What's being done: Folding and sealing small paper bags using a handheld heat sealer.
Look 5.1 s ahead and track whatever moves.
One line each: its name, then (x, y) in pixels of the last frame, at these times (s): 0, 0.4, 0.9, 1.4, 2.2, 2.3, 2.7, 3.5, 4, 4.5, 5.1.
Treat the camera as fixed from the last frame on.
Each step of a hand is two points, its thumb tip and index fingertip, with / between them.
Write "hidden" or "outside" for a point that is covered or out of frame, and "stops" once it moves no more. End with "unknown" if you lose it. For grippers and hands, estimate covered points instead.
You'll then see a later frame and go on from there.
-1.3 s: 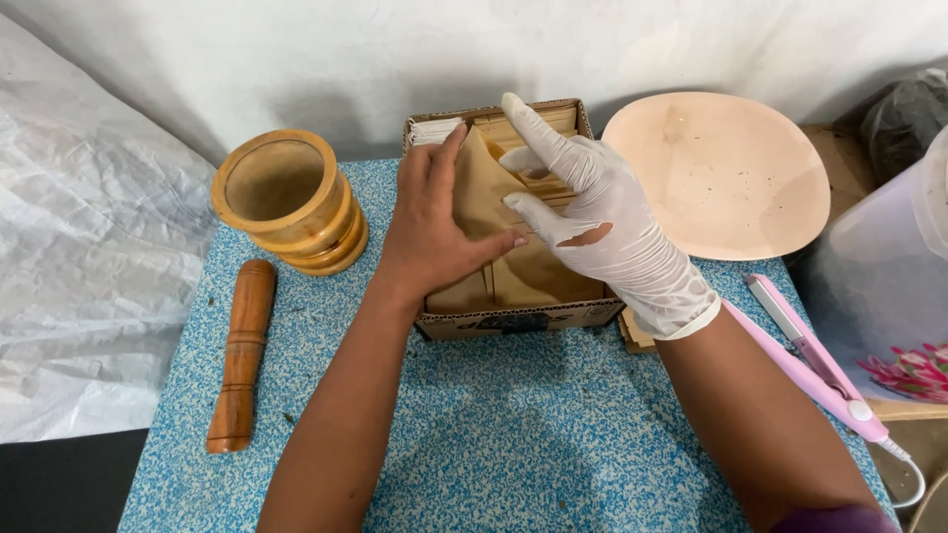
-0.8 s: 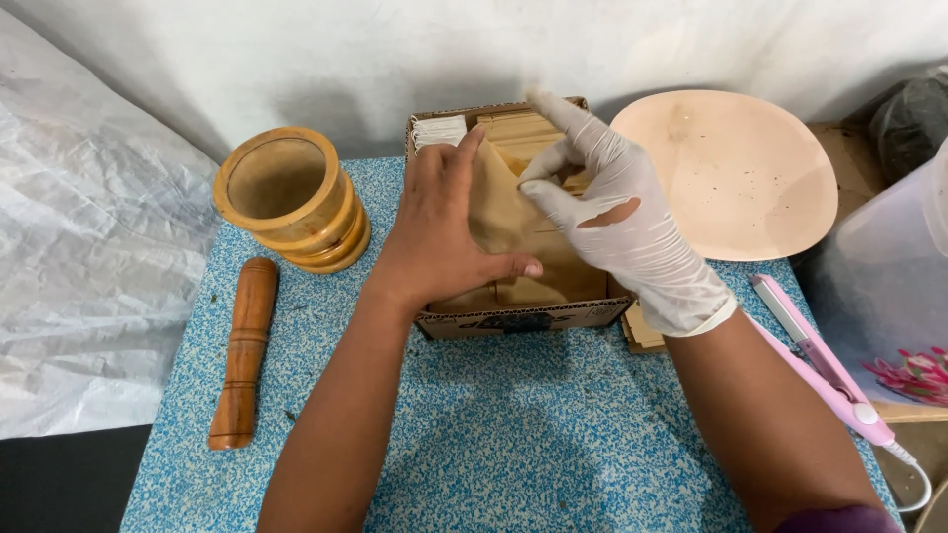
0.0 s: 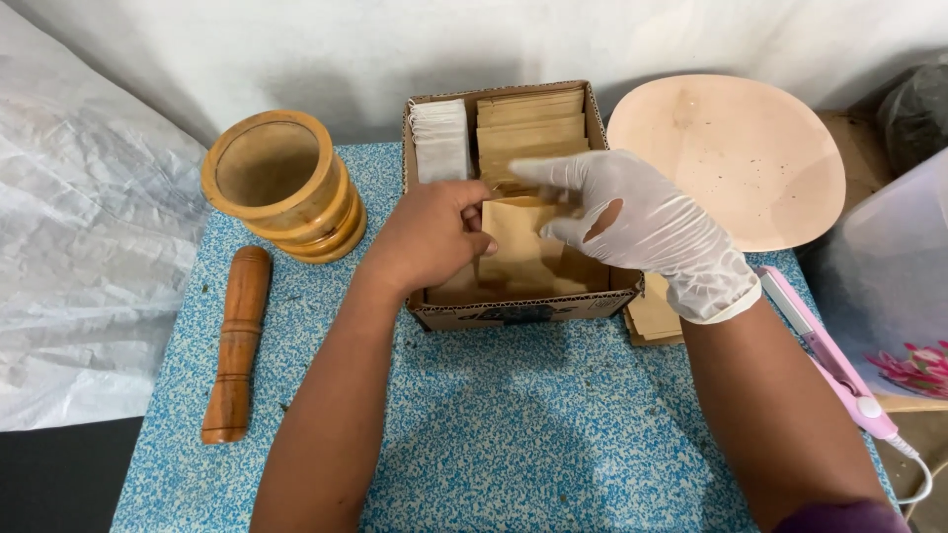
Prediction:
small brown paper bag: (517, 244) (520, 248) (535, 254) (535, 254) (535, 254) (535, 254) (535, 254) (535, 254) (513, 252) (508, 246) (507, 242)
pink handheld heat sealer: (827, 357) (827, 357) (827, 357) (827, 357) (860, 331) (865, 315) (894, 295) (641, 190) (562, 207) stops
left hand: (489, 247)/(490, 230) (489, 263)/(489, 226) (519, 216)/(507, 155) (761, 354)/(780, 255) (770, 314)/(814, 258) (766, 289)/(811, 245) (740, 290)/(807, 214) (541, 241)/(527, 140) (494, 250)/(473, 214) (472, 227)/(464, 215) (475, 209)/(469, 198)
right hand: (548, 228)/(511, 162) (557, 223)/(520, 172) (579, 248)/(557, 195) (762, 316)/(784, 255) (777, 329)/(800, 279) (784, 318)/(805, 272) (774, 291)/(805, 261) (588, 207)/(586, 139) (536, 212)/(534, 149) (536, 213)/(527, 154) (534, 206)/(530, 142)

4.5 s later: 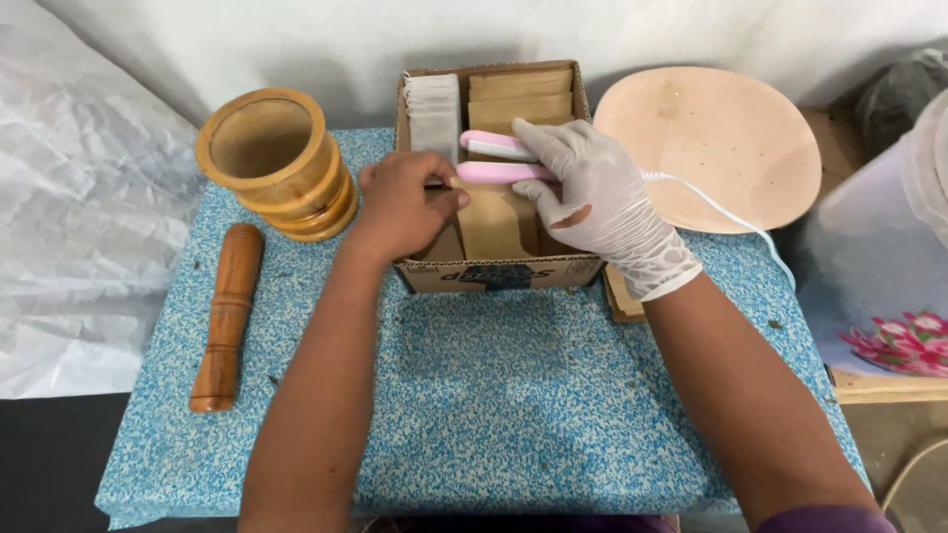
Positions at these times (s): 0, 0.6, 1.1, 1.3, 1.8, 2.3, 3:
left hand: (459, 200)/(452, 188) (462, 180)/(456, 169) (463, 172)/(459, 160) (460, 169)/(455, 161) (473, 189)/(457, 183) (475, 186)/(459, 179) (476, 179)/(458, 183)

